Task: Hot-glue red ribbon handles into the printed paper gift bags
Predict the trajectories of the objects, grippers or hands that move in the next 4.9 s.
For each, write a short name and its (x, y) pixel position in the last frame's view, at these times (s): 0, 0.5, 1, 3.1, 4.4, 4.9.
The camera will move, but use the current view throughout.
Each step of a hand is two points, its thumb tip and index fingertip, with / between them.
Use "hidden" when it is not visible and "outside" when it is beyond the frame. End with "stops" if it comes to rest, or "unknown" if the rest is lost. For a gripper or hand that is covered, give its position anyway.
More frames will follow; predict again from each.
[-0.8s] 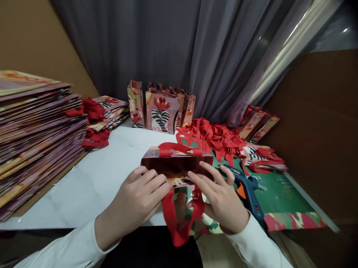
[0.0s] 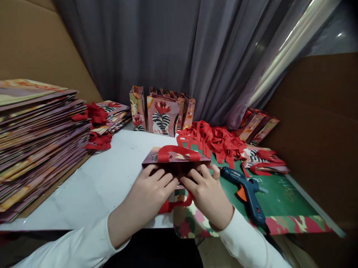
printed paper gift bag with red ribbon handles: (177, 170) (175, 173) (176, 174) (183, 187) (171, 210) (173, 233)
left hand: (173, 181)/(177, 181) (154, 176)/(158, 180) (152, 182)/(159, 182) (147, 185)/(133, 167) (160, 196)/(158, 169) (163, 201)/(163, 175)
right hand: (187, 182)/(181, 180) (196, 177)/(193, 177) (197, 181)/(194, 182) (204, 190)/(212, 172) (196, 180)/(186, 147) (307, 69)/(333, 56)

